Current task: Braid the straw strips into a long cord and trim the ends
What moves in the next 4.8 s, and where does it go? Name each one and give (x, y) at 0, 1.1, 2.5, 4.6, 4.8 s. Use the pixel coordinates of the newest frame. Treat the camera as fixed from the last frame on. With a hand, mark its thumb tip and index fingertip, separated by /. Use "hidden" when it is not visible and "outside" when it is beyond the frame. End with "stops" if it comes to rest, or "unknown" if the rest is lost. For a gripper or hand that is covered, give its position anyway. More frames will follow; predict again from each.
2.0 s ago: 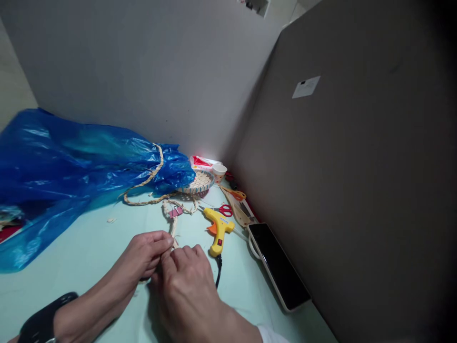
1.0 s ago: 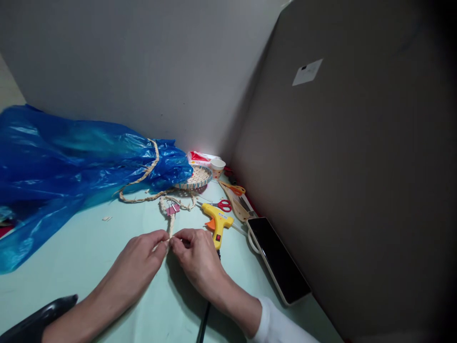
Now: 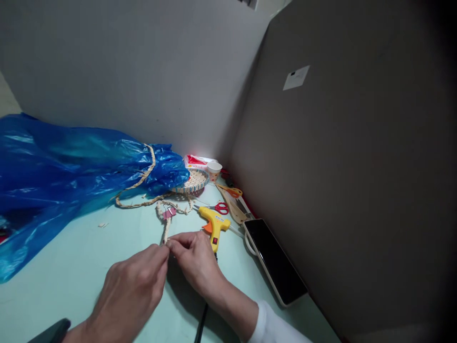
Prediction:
wide straw husk piece: (233, 207) (233, 207) (233, 207) (203, 184) (244, 225)
right hand: (169, 243)/(167, 259) (176, 244)/(165, 255) (179, 251)/(175, 260) (217, 209)/(210, 190) (250, 207)/(244, 206)

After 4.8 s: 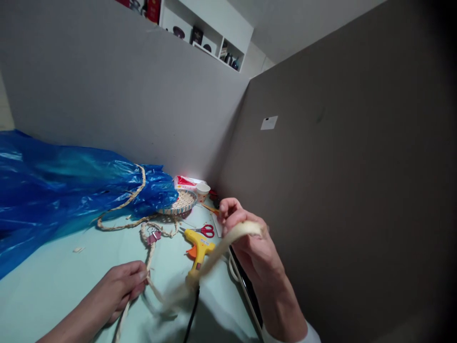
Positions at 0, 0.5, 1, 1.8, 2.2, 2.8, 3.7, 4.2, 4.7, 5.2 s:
wide straw husk piece: (221, 248) (159, 315) (151, 319) (143, 332) (142, 334) (144, 326) (142, 331) (194, 289) (226, 248) (236, 234)
left hand: (156, 268)/(141, 282) (157, 267)/(141, 282) (160, 270)/(148, 281) (153, 277)/(146, 283) (150, 277)/(143, 286) (154, 277)/(144, 283) (149, 278)/(137, 287) (152, 276)/(139, 287) (156, 276)/(141, 288) (158, 272)/(137, 289)
right hand: (226, 231)/(222, 230) (159, 271)/(169, 281) (157, 278)/(166, 291) (154, 285)/(157, 290) (151, 288)/(154, 292) (158, 276)/(156, 287) (148, 300)/(142, 292) (241, 242)/(227, 246) unknown

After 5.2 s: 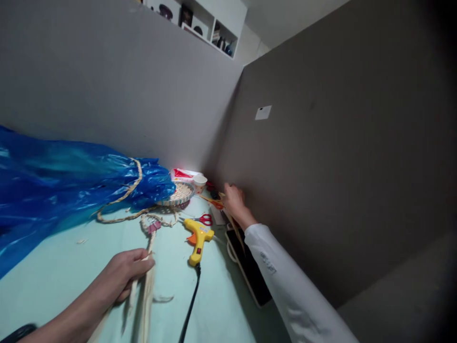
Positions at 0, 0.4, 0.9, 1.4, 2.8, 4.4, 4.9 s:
narrow straw strip: (146, 303) (153, 317) (205, 318) (220, 338) (196, 327) (160, 287) (161, 286)
left hand: (161, 257)/(143, 272) (163, 254)/(145, 269) (156, 252)/(149, 263) (154, 258)/(154, 249) (162, 255)/(150, 263) (151, 270)/(147, 270) (149, 273)/(143, 274)
right hand: (221, 195)/(222, 190) (150, 274)/(152, 263) (172, 250)/(169, 253) (162, 258)/(158, 269) (163, 268)/(152, 274) (149, 264)/(154, 271) unknown

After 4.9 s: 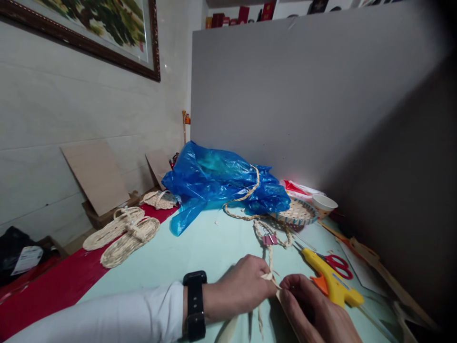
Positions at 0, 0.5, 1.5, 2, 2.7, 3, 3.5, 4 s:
narrow straw strip: (293, 324) (294, 324) outside outside outside outside outside outside
left hand: (276, 294)/(269, 289) (274, 288)/(270, 286) (295, 285)/(271, 285) (291, 277)/(269, 283) (297, 286)/(271, 285) (293, 285)/(273, 288) (289, 286)/(266, 283) (296, 292)/(273, 287)

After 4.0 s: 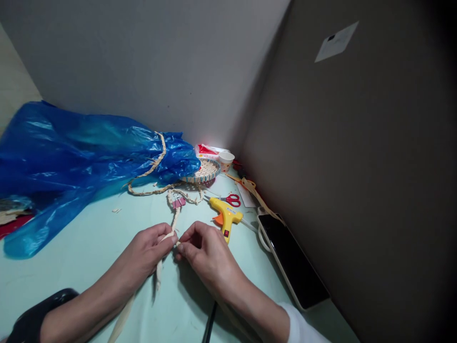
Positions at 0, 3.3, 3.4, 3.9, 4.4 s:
narrow straw strip: (228, 316) (189, 236) (190, 236) (206, 291) (202, 282)
left hand: (187, 240)/(172, 246) (176, 238)/(173, 246) (175, 240)/(172, 246) (172, 234)/(167, 230) unknown
right hand: (180, 245)/(179, 246) (172, 238)/(178, 245) (174, 236)/(180, 245) (177, 236)/(179, 245) (178, 233)/(182, 241)

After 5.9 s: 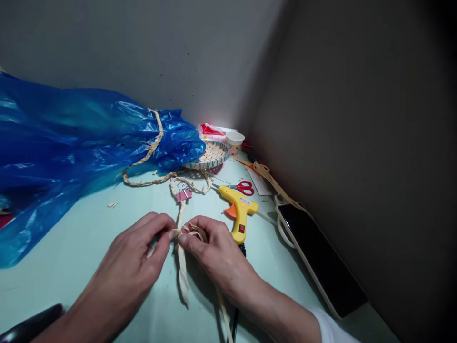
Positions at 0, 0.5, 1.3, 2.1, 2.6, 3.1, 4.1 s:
narrow straw strip: (222, 307) (222, 323) (217, 324) (216, 307) (215, 308) (221, 313) (246, 327)
left hand: (179, 229)/(174, 239) (178, 238)/(174, 247) (171, 247)/(173, 251) (143, 284)/(173, 245) (166, 233)/(166, 232) (183, 244)/(174, 254) (190, 239)/(176, 249)
right hand: (177, 236)/(183, 244) (181, 236)/(184, 243) (176, 237)/(169, 241) (165, 236)/(175, 235) (173, 233)/(176, 242) (179, 240)/(173, 241) (189, 238)/(181, 254)

